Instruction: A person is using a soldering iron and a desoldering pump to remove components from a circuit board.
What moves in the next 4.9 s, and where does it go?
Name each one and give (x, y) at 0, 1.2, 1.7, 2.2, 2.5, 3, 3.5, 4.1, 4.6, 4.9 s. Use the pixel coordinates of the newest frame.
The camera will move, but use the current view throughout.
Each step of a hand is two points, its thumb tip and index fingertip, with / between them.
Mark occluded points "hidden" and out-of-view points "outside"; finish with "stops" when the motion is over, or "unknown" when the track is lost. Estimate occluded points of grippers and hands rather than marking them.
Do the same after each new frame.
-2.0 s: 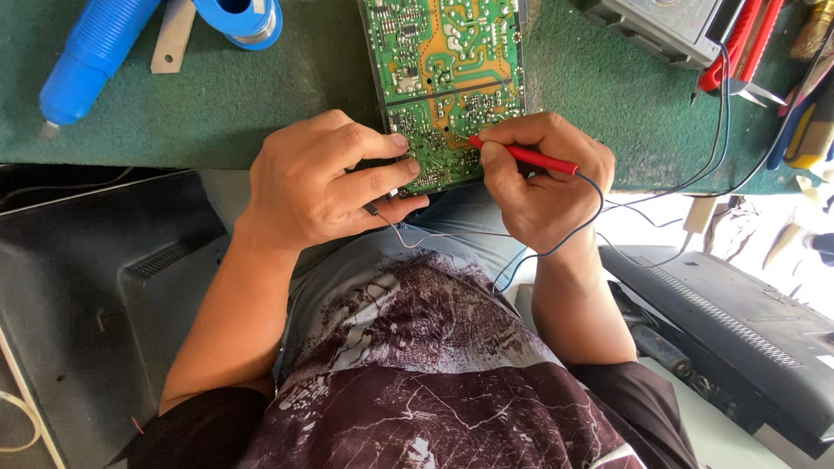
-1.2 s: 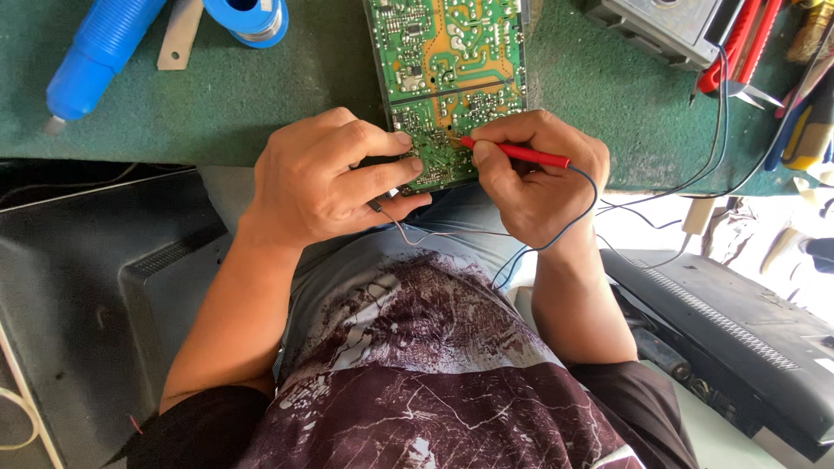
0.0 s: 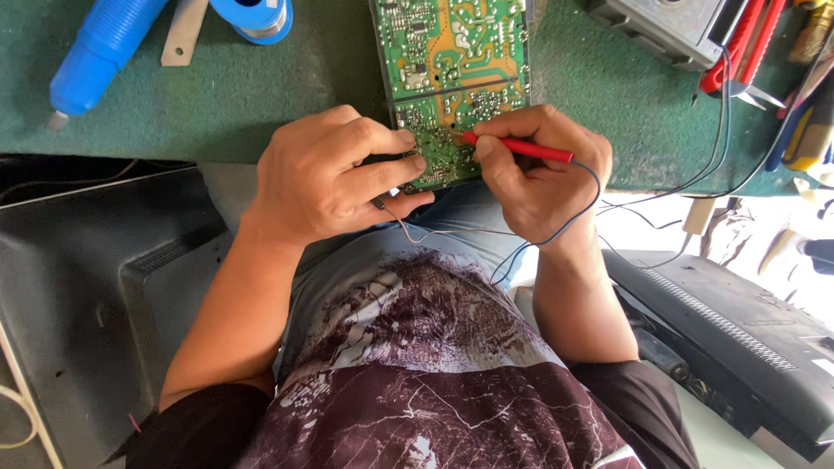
green and brown power supply circuit board: (455, 76) (455, 76) (454, 75) (454, 75) (451, 75) (455, 73) (474, 64) stops
red multimeter probe: (519, 147) (521, 151) (527, 145) (529, 145) (531, 148) (534, 149) (578, 232) outside hidden hidden
black multimeter probe: (380, 177) (380, 177) (380, 178) (379, 177) (379, 176) (381, 176) (404, 200) (408, 235) hidden hidden
pink and white toothbrush: (808, 78) (808, 78) (808, 78) (808, 78) (808, 78) (808, 78) (808, 78) (808, 78) (619, 136) (522, 166)
left hand: (436, 192)/(420, 164) (436, 190)/(420, 162) (435, 188)/(418, 165) (436, 189)/(420, 164) (437, 190)/(420, 162) (439, 190)/(422, 163) (440, 174)/(438, 146) (442, 236)/(437, 213) (433, 233)/(427, 207) (451, 161)/(401, 42)
right hand: (485, 136)/(481, 133) (488, 139)/(482, 138) (495, 131)/(488, 130) (498, 133)/(488, 131) (500, 137)/(492, 135) (507, 136)/(494, 137) (551, 228)/(554, 214) outside outside (543, 162)/(533, 155)

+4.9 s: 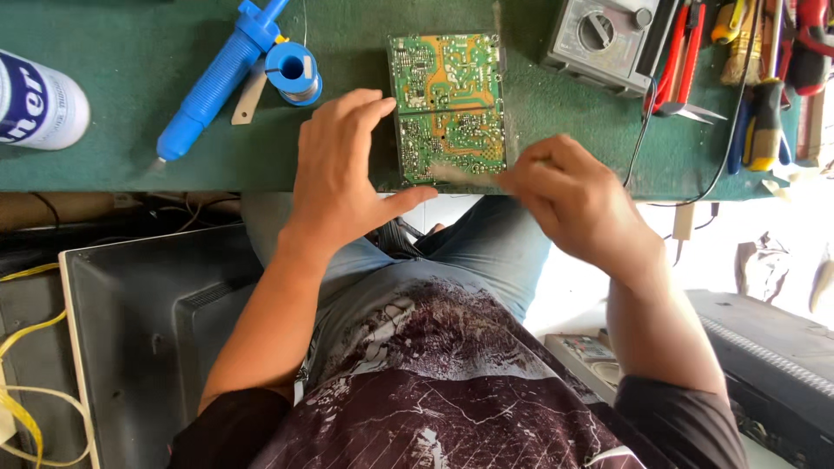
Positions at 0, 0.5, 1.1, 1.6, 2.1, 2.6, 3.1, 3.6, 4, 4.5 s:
green and brown power supply circuit board: (448, 111) (449, 108) (447, 104) (446, 104) (446, 108) (439, 83) (430, 39) (446, 80) (453, 89) (453, 93)
pink and white toothbrush: (482, 179) (463, 159) (477, 122) (480, 121) (777, 53) (740, 39) stops
left hand: (437, 189)/(388, 103) (431, 185)/(394, 111) (431, 187)/(393, 111) (431, 184)/(392, 115) (436, 186)/(391, 116) (421, 172)/(383, 80) (322, 174)/(293, 69) (353, 231)/(319, 115) (358, 252)/(323, 136) (360, 260)/(329, 141)
right hand: (513, 183)/(504, 178) (506, 167)/(494, 168) (514, 127)/(521, 143) (521, 126)/(532, 150) (763, 68)/(780, 15) (503, 117)/(501, 85) (520, 193)/(566, 65) (520, 226)/(581, 100) (528, 240)/(592, 113) (527, 241)/(588, 116)

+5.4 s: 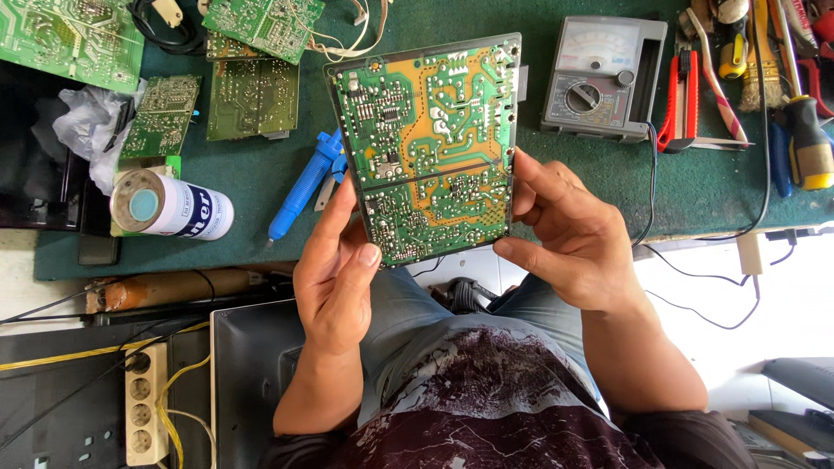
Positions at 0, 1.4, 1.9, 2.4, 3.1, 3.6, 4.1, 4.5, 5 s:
green and brown power supply circuit board: (427, 156) (430, 180) (447, 197) (429, 173) (430, 168) (474, 245) (457, 249) (463, 256) (455, 192)
left hand: (370, 251)/(345, 186) (361, 279)/(335, 223) (369, 298)/(344, 262) (365, 274)/(337, 214) (371, 269)/(345, 206) (388, 240)/(392, 236) (383, 273)/(412, 290) (390, 264)/(419, 279) (423, 240)/(415, 211)
right hand: (499, 251)/(521, 157) (500, 268)/(533, 181) (501, 258)/(541, 191) (501, 267)/(527, 175) (503, 265)/(528, 169) (510, 214)/(519, 201) (512, 219)/(508, 217) (511, 214)/(515, 218) (511, 199)/(511, 187)

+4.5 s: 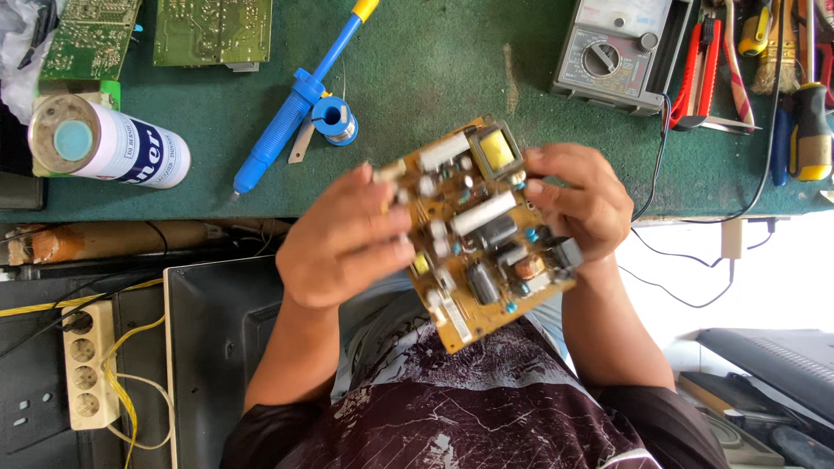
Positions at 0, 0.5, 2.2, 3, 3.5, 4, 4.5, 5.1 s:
green and brown power supply circuit board: (477, 234) (455, 156) (464, 172) (454, 162) (443, 163) (443, 163) (443, 163) (437, 161)
small dark metal blade: hidden hidden hidden hidden hidden hidden (469, 253) (512, 241)
red utility knife: (697, 72) (697, 72) (697, 72) (697, 72) (677, 46) (642, 104) stops
left hand: (387, 237)/(419, 254) (413, 206)/(405, 173) (425, 161)/(410, 127) (446, 193)/(415, 134) (380, 179)/(373, 158) (300, 148)/(292, 158) (448, 261)/(458, 256) (393, 170)/(378, 129)
right hand: (521, 187)/(524, 191) (511, 169)/(512, 155) outside (609, 120)/(644, 71) (619, 101)/(613, 69) (553, 162)/(558, 155) (489, 262)/(473, 231) (530, 222)/(515, 230)

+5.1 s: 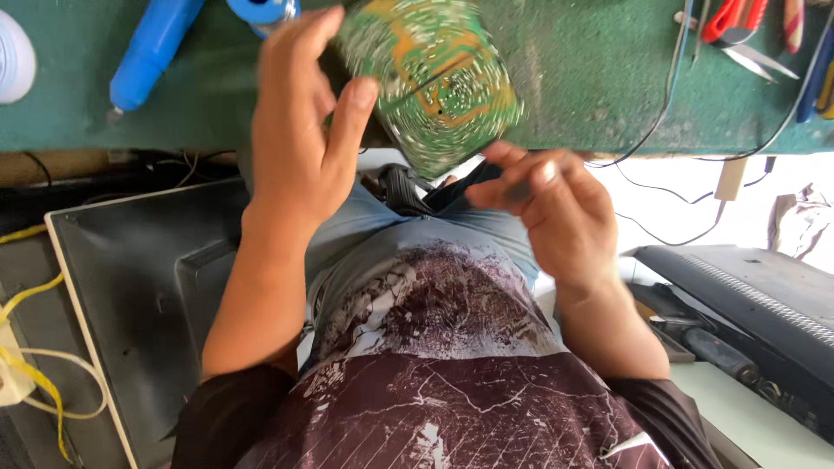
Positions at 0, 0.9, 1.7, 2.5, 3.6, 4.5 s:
green and brown power supply circuit board: (427, 78) (456, 97) (461, 114) (461, 109) stops
small dark metal blade: (516, 193) (553, 113) (505, 133) (500, 126) stops
left hand: (365, 92)/(338, 19) (458, 186)/(395, 39) (462, 183)/(404, 55) (462, 180)/(403, 47) (459, 175)/(401, 47) (452, 177)/(403, 44)
right hand: (542, 171)/(520, 178) (553, 120)/(566, 97) (516, 122)/(517, 127) (515, 118)/(516, 122) stops

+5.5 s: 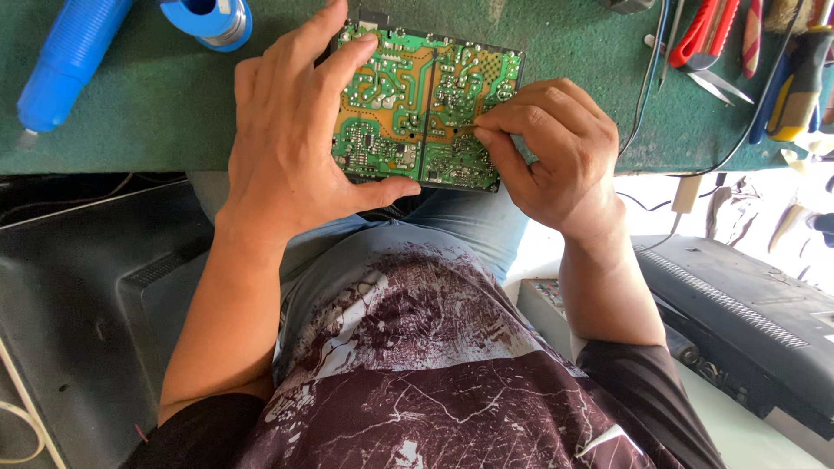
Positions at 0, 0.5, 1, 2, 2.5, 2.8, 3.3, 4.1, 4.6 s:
small dark metal blade: (468, 125) (471, 125) (470, 128) (470, 128) (471, 128) (471, 128) (471, 127) (469, 123) (585, 43)
left hand: (422, 186)/(368, 45) (425, 187)/(369, 43) (426, 185)/(369, 44) (425, 184)/(369, 43) (423, 185)/(370, 43) (424, 185)/(370, 44) (428, 184)/(370, 42) (426, 184)/(369, 41) (428, 194)/(388, 45)
right hand: (484, 118)/(484, 124) (485, 118)/(485, 124) (485, 120)/(486, 125) (486, 120)/(486, 125) (485, 119)/(486, 127) (487, 119)/(486, 125) (486, 119)/(485, 126) (485, 118)/(484, 123) (597, 56)/(598, 42)

